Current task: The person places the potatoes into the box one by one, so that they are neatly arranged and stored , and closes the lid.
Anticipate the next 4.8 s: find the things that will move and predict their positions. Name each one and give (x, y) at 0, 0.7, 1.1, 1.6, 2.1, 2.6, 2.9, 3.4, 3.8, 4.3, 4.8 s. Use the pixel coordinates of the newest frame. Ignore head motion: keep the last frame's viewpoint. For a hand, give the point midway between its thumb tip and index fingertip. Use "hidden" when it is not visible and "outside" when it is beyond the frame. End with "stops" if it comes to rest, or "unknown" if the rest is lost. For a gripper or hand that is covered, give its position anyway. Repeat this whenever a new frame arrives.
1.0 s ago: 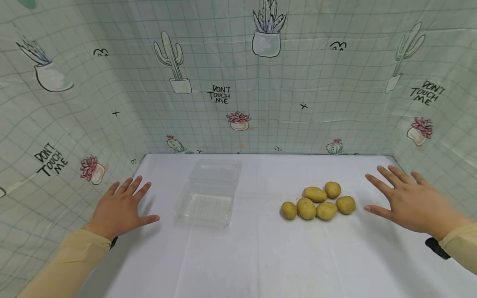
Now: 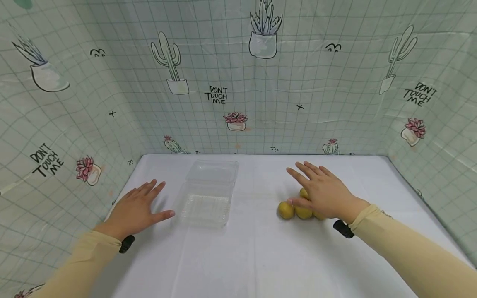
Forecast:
clear plastic clamshell box: (207, 195) (207, 195) (207, 195) (208, 194) (208, 193) (211, 194) (218, 195) (236, 198) (248, 199) stops
left hand: (172, 196) (180, 201) (182, 202) (184, 203) (187, 202) (191, 202) (198, 205) (217, 209) (229, 212) (233, 212) (233, 212)
right hand: (290, 184) (243, 197) (230, 204) (227, 203) (228, 202) (233, 202) (240, 204) (262, 206) (276, 208) stops

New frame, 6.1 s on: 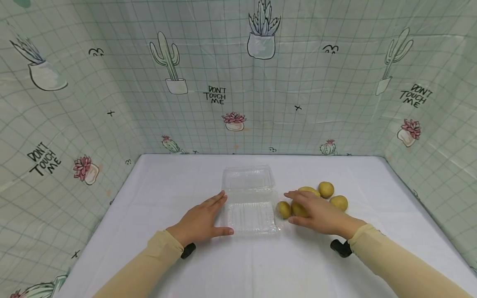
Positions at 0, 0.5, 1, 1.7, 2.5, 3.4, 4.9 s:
yellow potato: (338, 204) (338, 204) (338, 204) (338, 205) (338, 205) (342, 201) (268, 202)
right hand: (287, 206) (316, 206) (333, 204) (336, 200) (335, 203) (336, 199) (265, 201)

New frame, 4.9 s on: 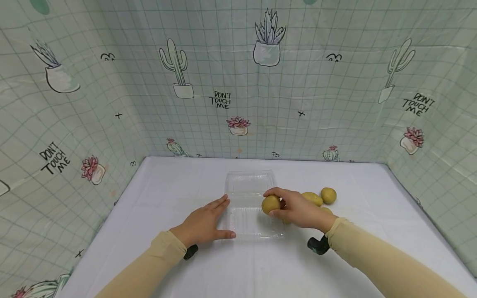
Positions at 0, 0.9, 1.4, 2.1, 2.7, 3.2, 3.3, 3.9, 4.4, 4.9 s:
yellow potato: (271, 205) (254, 219) (251, 215) (243, 216) (240, 215) stops
right hand: (268, 205) (251, 217) (251, 211) (245, 212) (243, 211) (242, 210) (241, 210) (241, 210) (243, 210) (247, 207)

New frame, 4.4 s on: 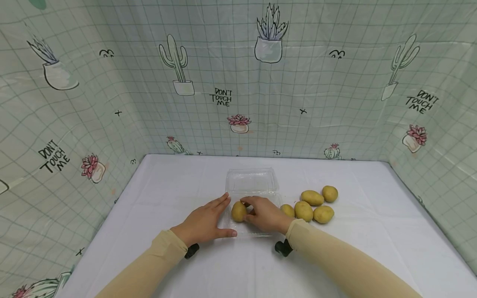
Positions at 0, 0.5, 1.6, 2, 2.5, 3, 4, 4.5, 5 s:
right hand: (244, 208) (248, 205) (316, 204) (331, 207) (323, 210) (323, 210) (322, 213) stops

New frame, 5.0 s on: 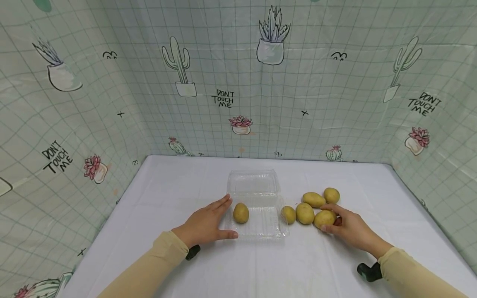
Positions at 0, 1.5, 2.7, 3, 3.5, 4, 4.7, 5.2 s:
yellow potato: (325, 219) (333, 215) (295, 204) (285, 202) (268, 205) (264, 207) (258, 211) (257, 214)
right hand: (320, 216) (326, 210) (290, 201) (280, 201) (264, 204) (260, 206) (254, 209) (254, 212)

